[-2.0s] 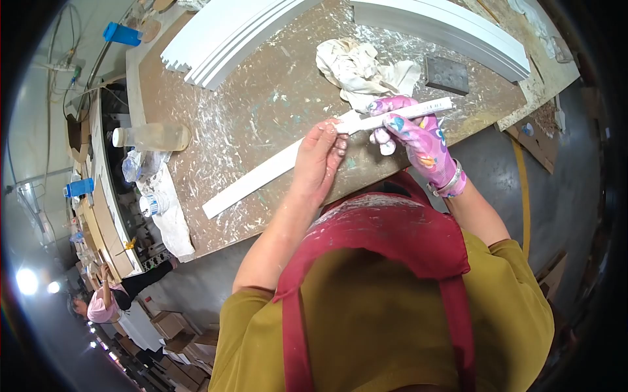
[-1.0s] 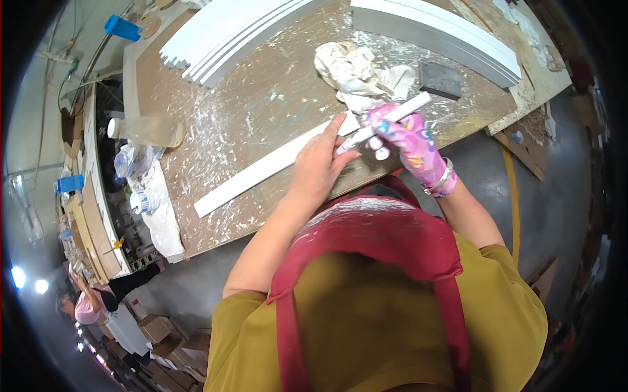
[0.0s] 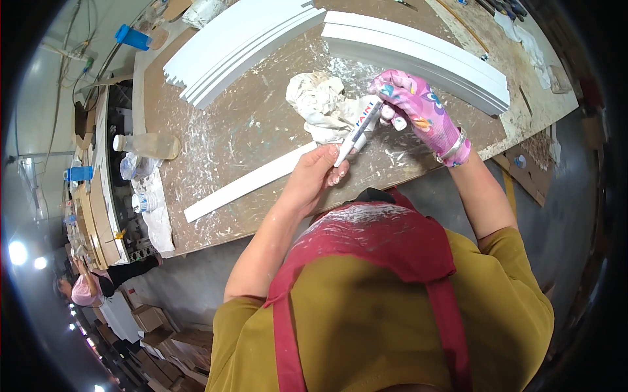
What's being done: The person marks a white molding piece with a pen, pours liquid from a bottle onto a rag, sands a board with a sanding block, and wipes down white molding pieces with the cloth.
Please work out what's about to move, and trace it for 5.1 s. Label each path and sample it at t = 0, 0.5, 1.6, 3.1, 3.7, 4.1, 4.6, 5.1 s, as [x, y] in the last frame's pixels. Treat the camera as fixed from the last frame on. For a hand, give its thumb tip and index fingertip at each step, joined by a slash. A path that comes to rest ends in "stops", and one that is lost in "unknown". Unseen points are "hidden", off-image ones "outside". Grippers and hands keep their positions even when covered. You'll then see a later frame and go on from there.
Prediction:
white paint pen: [358, 132] [404, 116] outside hidden hidden hidden hidden hidden
stained white rag: [326, 106] [326, 106] [326, 106] [320, 113] [350, 139] [367, 151] [372, 152] [377, 153]
white molding piece: [250, 182] [250, 182] [249, 186] [253, 185] [255, 183] [260, 143] [251, 64] [261, 54]
left hand: [335, 148]/[350, 153] [388, 141]/[396, 148] [271, 194]/[257, 184] [277, 186]/[265, 166] [265, 190]/[251, 169] [245, 152]/[248, 149] [254, 70]/[245, 71] [294, 80]/[292, 62]
right hand: [385, 91]/[371, 86] [425, 81]/[415, 86] outside [319, 109]/[295, 96] [371, 141]/[341, 124] [358, 163]/[368, 131] [366, 167]/[375, 141] [413, 124]/[431, 99]

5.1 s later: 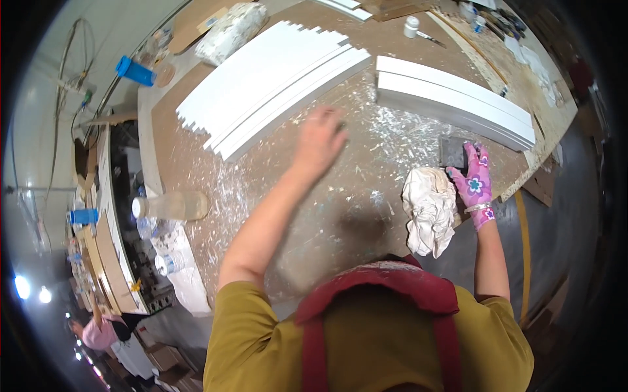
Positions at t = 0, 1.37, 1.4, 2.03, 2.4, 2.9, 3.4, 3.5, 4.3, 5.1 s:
stained white rag: [429, 209] [429, 209] [429, 209] [429, 209] [457, 207] [515, 126] [530, 133] [544, 132] [331, 241] [354, 220]
dark gray sanding block: [454, 152] [473, 70] stops
clear plastic bottle with white cap: [172, 206] [172, 206] [172, 206] [172, 206] [172, 206] [172, 206] [172, 206] [172, 206] [172, 206] [303, 219]
stack of white molding pieces: [457, 100] [450, 107] [450, 107] [449, 139] [470, 137] [462, 131] [471, 134] [471, 132] [452, 136] [452, 136]
left hand: [343, 133]/[340, 112] [390, 60]/[378, 66] [391, 60]/[379, 66] [380, 146]/[348, 121] [410, 172]/[406, 117] [402, 174]/[400, 120] [404, 173]/[403, 119] [406, 168]/[402, 115] [268, 238]/[253, 219] [296, 228]/[295, 197]
right hand: [453, 170]/[468, 144] [527, 132]/[521, 128] [526, 132]/[521, 125] [514, 134]/[515, 113] [447, 228]/[442, 197] [513, 103]/[513, 90] [532, 114]/[532, 104] [551, 122]/[552, 110] [349, 234]/[329, 210] [360, 241]/[343, 219]

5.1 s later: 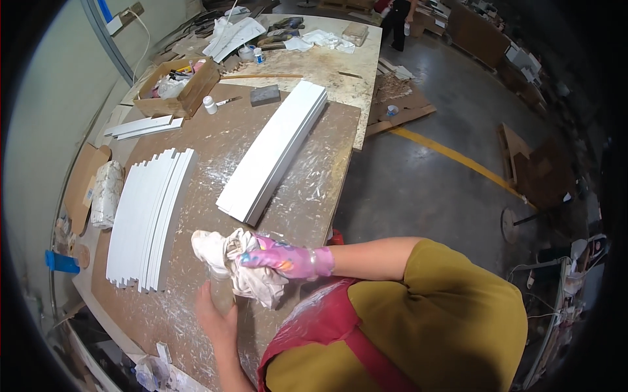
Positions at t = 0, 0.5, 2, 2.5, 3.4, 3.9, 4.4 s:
stained white rag: [240, 263] [261, 268] [354, 153] [244, 164] [306, 88] [271, 144] [325, 107]
clear plastic bottle with white cap: [222, 292] [228, 294] [147, 343] stops
stack of white molding pieces: [275, 150] [275, 150] [275, 150] [276, 138] [267, 160] [265, 169] [269, 159]
left hand: [231, 305]/[207, 283] [223, 318]/[216, 283] [151, 339]/[136, 351] [255, 216]/[222, 195] [251, 227]/[211, 206] [257, 218]/[202, 203] [252, 222]/[200, 209]
right hand: [256, 272]/[235, 268] [264, 246]/[253, 248] [378, 124]/[361, 126] [247, 196]/[234, 187] [303, 82]/[297, 73] [262, 171]/[252, 166] [311, 94]/[308, 89]

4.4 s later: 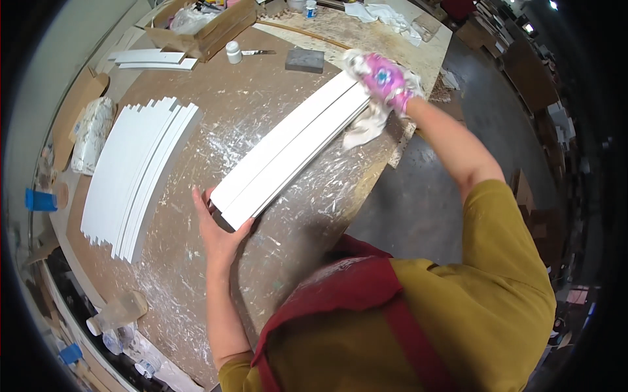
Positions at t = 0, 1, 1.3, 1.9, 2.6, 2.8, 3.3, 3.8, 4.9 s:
stained white rag: [375, 98] [376, 137] [416, 141] [279, 254] [338, 189] [282, 239] [342, 192] [244, 256] [415, 172]
white molding piece: hidden hidden [306, 178] [318, 212] [303, 230] [311, 212] [295, 240] [297, 234] [181, 190]
left hand: [252, 219]/[194, 186] [235, 166]/[226, 165] [246, 257]/[243, 242] [261, 292]/[231, 270] [259, 288]/[224, 269] [254, 292]/[221, 274] [314, 278]/[303, 260] [310, 273]/[313, 255] [180, 217]/[170, 205]
right hand: [364, 77]/[362, 70] [376, 135]/[373, 125] [426, 133]/[426, 123] [279, 281]/[262, 264] [311, 221]/[305, 207] [272, 274]/[259, 255] [355, 194]/[338, 177] [233, 303]/[227, 300] [452, 157]/[442, 144]

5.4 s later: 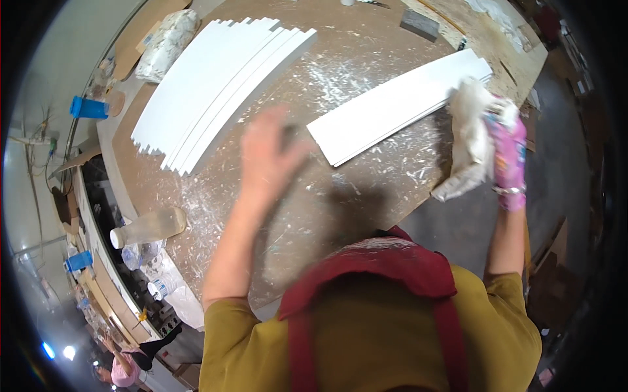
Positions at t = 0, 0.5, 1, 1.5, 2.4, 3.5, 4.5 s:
stained white rag: [473, 135] [493, 92] [395, 188] [318, 207] [317, 223] [462, 150] [353, 213]
white molding piece: hidden [452, 101] [362, 198] [413, 169] [379, 178] [367, 189] [354, 195]
left hand: [310, 143]/[282, 105] [339, 167]/[329, 138] [342, 239]/[338, 217] [363, 231]/[363, 211] [365, 233]/[365, 218] [300, 240]/[275, 213] [294, 256]/[262, 231]
right hand: [485, 122]/[479, 110] [505, 70]/[503, 69] [411, 191]/[397, 162] [296, 230]/[275, 220] [306, 217]/[287, 203] [442, 147]/[446, 132] [335, 232]/[318, 219]

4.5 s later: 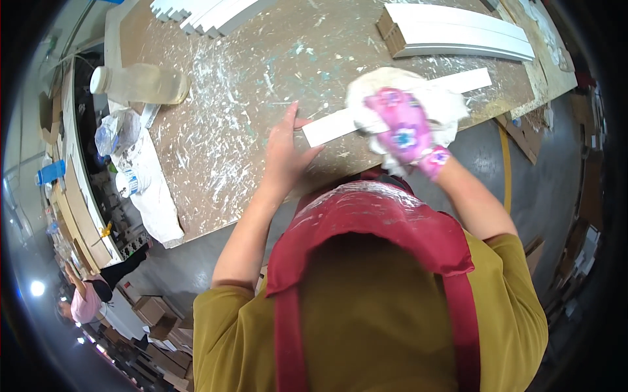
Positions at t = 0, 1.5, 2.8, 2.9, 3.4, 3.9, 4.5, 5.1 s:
stained white rag: [407, 110] [403, 134] [396, 131] [430, 131] [340, 127] [377, 123] [486, 114] [449, 107]
clear plastic bottle with white cap: [141, 83] [205, 57] [208, 70] [149, 99] [151, 104] stops
white molding piece: [397, 104] [396, 102] [396, 102] [396, 102] [408, 95] [410, 94] [396, 102] [377, 106]
left hand: [319, 147]/[294, 103] [217, 80]/[191, 57] [212, 101]/[188, 73] [179, 99]/[145, 92] [311, 146]/[276, 102] [317, 142]/[290, 100] [308, 144]/[305, 118] [305, 144]/[301, 119]
right hand: [378, 128]/[367, 104] [438, 111]/[411, 93] [432, 117]/[399, 106] [474, 122]/[450, 108] [346, 137]/[342, 108] [353, 124]/[348, 122] [473, 85]/[474, 80] [424, 94]/[428, 79]

